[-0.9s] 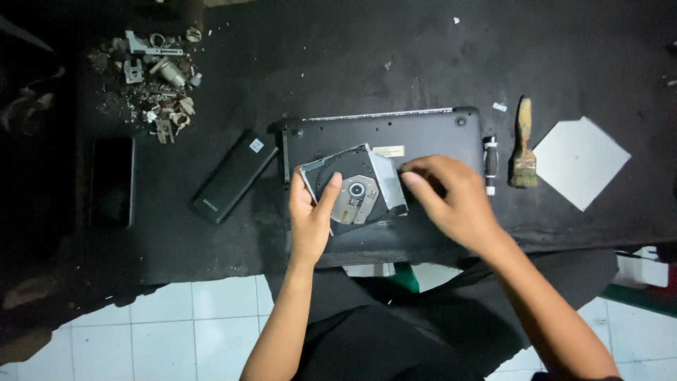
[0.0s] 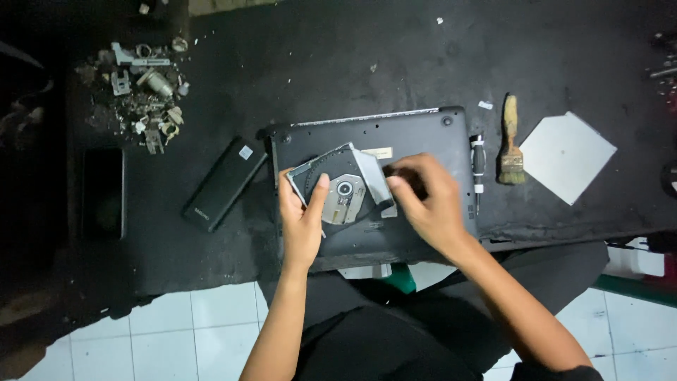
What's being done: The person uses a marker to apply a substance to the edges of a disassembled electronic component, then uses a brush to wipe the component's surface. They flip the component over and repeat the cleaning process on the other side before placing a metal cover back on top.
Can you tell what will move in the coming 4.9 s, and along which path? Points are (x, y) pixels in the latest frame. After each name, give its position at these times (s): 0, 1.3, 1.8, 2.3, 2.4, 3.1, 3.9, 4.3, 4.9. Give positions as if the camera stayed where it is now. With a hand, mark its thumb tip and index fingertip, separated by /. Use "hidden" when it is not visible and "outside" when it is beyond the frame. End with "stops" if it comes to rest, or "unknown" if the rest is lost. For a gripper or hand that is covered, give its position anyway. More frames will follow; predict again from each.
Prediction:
laptop optical disc drive: (341, 190) (343, 195) (345, 190) (348, 188) (349, 189) (324, 186) (338, 158) (335, 159) (350, 180)
silver metal cover plate: (566, 157) (558, 161) (544, 157) (528, 151) (473, 206) (355, 198) (343, 200) (339, 201) (349, 197)
left hand: (324, 177)/(315, 169) (334, 190)/(314, 172) (308, 180)/(302, 163) (293, 184)/(302, 166) (287, 186)/(303, 167) (285, 186)/(309, 176) (291, 191)/(309, 179) (309, 181)/(316, 160) (336, 196)/(331, 171)
right hand: (392, 173)/(395, 168) (539, 184)/(576, 110) unknown

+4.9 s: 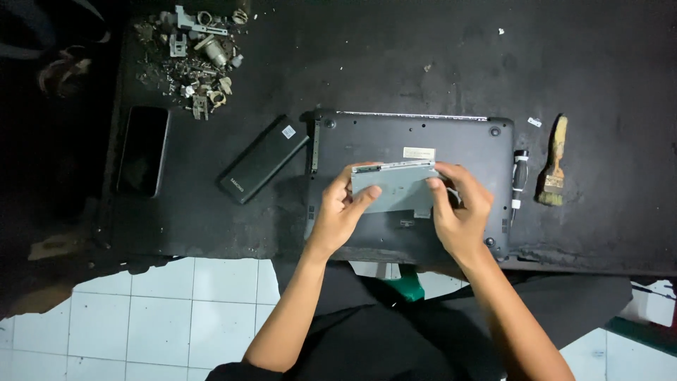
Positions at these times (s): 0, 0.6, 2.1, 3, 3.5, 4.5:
laptop optical disc drive: (394, 175) (399, 191) (384, 207) (413, 242) (401, 234) (412, 244)
silver metal cover plate: (395, 190) (401, 199) (416, 215) (428, 245) (434, 248) (425, 247)
left hand: (378, 189)/(377, 163) (393, 201)/(395, 183) (354, 205)/(391, 160) (376, 293)/(415, 239) (362, 279)/(398, 224) (381, 295)/(413, 219)
right hand: (435, 176)/(434, 168) (430, 190)/(434, 181) (388, 256)/(429, 178) (397, 305)/(438, 252) (405, 310)/(448, 247) (386, 307)/(429, 246)

